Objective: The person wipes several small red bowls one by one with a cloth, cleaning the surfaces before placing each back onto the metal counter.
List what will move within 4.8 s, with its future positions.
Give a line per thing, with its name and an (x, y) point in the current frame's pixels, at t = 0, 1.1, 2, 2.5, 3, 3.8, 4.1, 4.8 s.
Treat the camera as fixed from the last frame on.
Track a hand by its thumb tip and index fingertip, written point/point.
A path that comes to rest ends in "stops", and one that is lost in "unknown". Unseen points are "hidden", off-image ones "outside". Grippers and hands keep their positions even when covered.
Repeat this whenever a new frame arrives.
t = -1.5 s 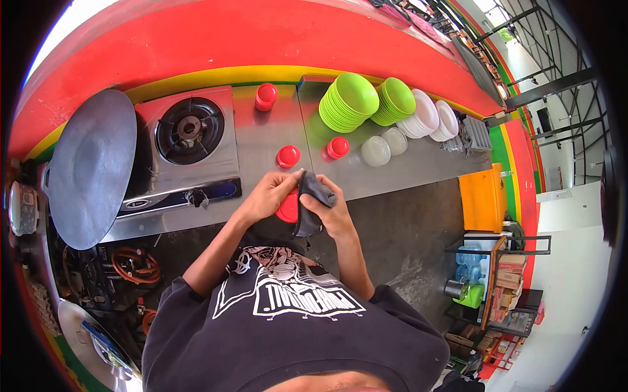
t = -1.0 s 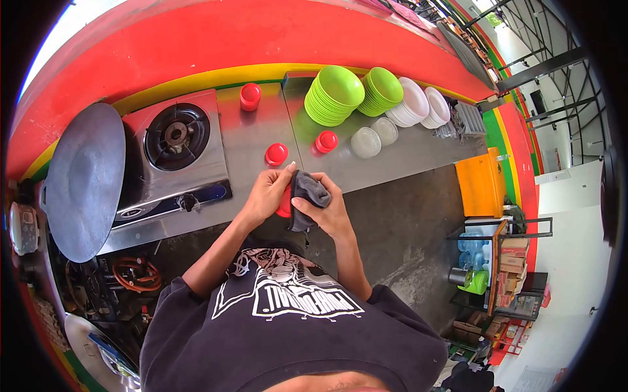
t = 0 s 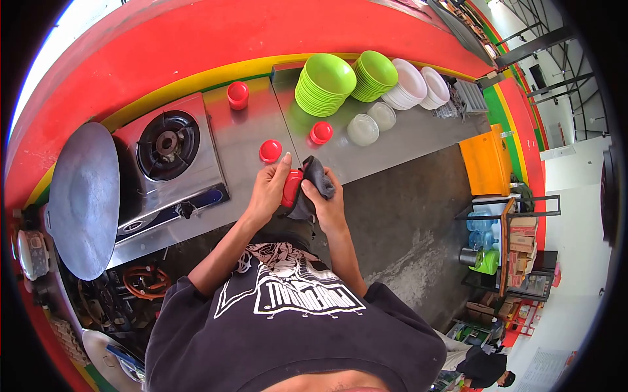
dark gray cloth: (311, 186) (342, 162) (358, 152) (355, 144) (329, 155) (314, 156) (315, 170) (299, 172)
small red bowl: (291, 188) (322, 141) (324, 130) stops
small red bowl: (271, 150) (271, 150) (271, 150) (271, 150) (274, 148) (307, 149) (311, 158) (289, 161)
left hand: (286, 155)/(289, 183) (323, 141)/(321, 143) (337, 136)/(333, 134) (310, 133)/(295, 123) (283, 147)/(274, 138) (305, 132)/(307, 146) (316, 132)/(305, 153) (307, 132)/(295, 151)
right hand: (301, 184)/(308, 171) (354, 146)/(341, 148) (354, 148)/(349, 144) (350, 137)/(345, 136) (323, 143)/(319, 144) (326, 134)/(315, 136) (331, 145)/(322, 143) (308, 142)/(298, 148)

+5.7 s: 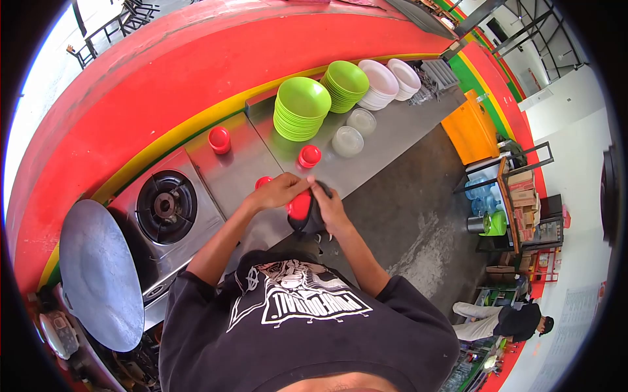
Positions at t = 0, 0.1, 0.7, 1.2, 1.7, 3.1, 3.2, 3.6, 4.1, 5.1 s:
dark gray cloth: (311, 214) (312, 204) (302, 198) (291, 194) (286, 212) (322, 180) (323, 178) stops
small red bowl: (299, 204) (304, 191) (295, 176) (293, 171) (278, 180) (312, 155) stops
left hand: (312, 177)/(297, 199) (306, 169)/(301, 192) (282, 152)/(297, 167) (283, 160)/(304, 164) (270, 165)/(287, 167) (309, 150)/(300, 143) (309, 150)/(302, 143) (312, 147)/(309, 143) (313, 147)/(317, 140) (312, 148)/(312, 143)
right hand: (314, 181)/(305, 189) (320, 175)/(310, 181) (307, 173)/(303, 174) (285, 196)/(290, 179) (277, 214)/(280, 191) (321, 160)/(322, 163) (322, 158)/(323, 160) stops

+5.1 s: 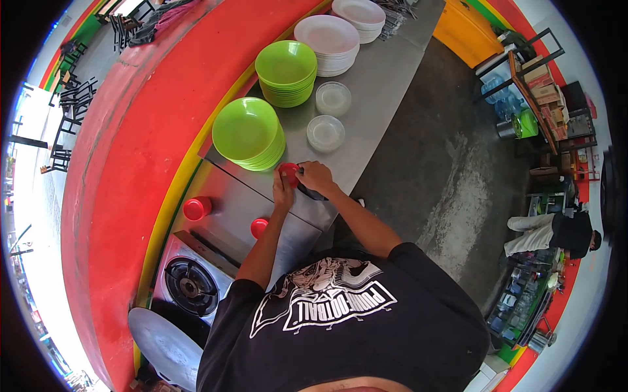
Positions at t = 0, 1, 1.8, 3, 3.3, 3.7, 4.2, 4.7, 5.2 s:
dark gray cloth: (310, 190) (295, 228) (286, 249) (253, 256) (258, 266) (268, 264) (278, 272) (288, 282) (276, 246)
small red bowl: (260, 227) (260, 227) (263, 231) hidden hidden hidden hidden hidden (254, 255)
left hand: (284, 172)/(282, 163) (236, 223)/(242, 214) (244, 243)/(247, 232) (230, 241)/(257, 231) (235, 243)/(259, 232) (237, 253)/(261, 244) (262, 257)/(264, 257) (259, 266)/(271, 261) (225, 255)/(249, 250)
right hand: (296, 173)/(301, 170) (285, 216)/(286, 209) (271, 237)/(274, 234) (259, 279)/(257, 252) (260, 276)/(255, 258) (265, 257)/(259, 256) (273, 267)/(278, 263) (277, 276)/(272, 275) (280, 252)/(278, 236)

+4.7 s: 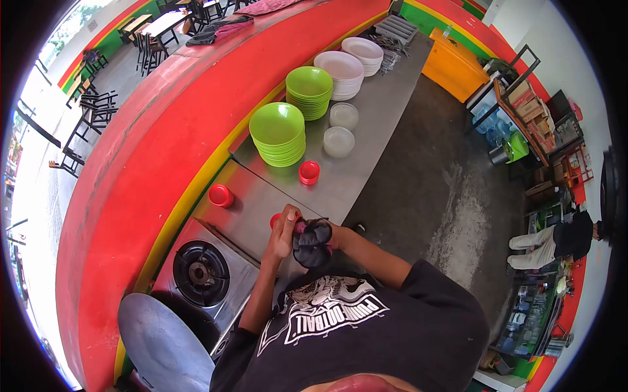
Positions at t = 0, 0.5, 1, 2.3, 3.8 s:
dark gray cloth: (312, 243) (306, 198) (300, 222) (310, 209) (302, 215)
small red bowl: hidden (278, 224) hidden (290, 210) (295, 238)
left hand: (290, 212)/(298, 219) (257, 208)/(278, 209) (282, 210)/(291, 214) (280, 200)/(292, 216) (284, 208)/(289, 231)
right hand: (302, 237)/(297, 237) (310, 202)/(307, 191) (304, 234)/(301, 216) (305, 219)/(306, 207) (302, 222)/(297, 212)

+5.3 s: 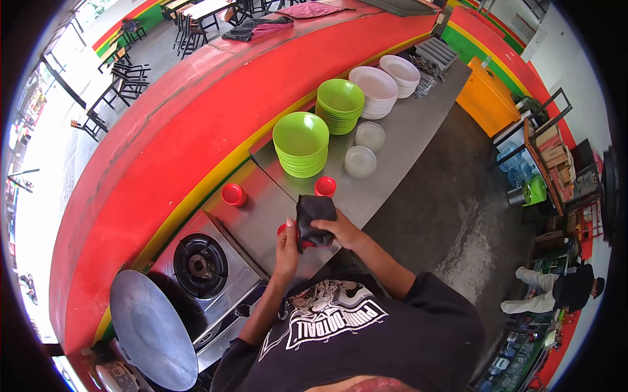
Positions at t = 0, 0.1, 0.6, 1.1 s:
dark gray cloth: (315, 219) (315, 210) (331, 176) (337, 194)
small red bowl: (305, 240) (307, 231) (323, 196) (326, 209)
left hand: (287, 221)/(307, 234) (289, 215)/(309, 226) (314, 183)/(324, 184) (322, 194)/(327, 200)
right hand: (313, 227)/(307, 213) (311, 217)/(305, 205) (330, 182)/(325, 174) (345, 199)/(332, 186)

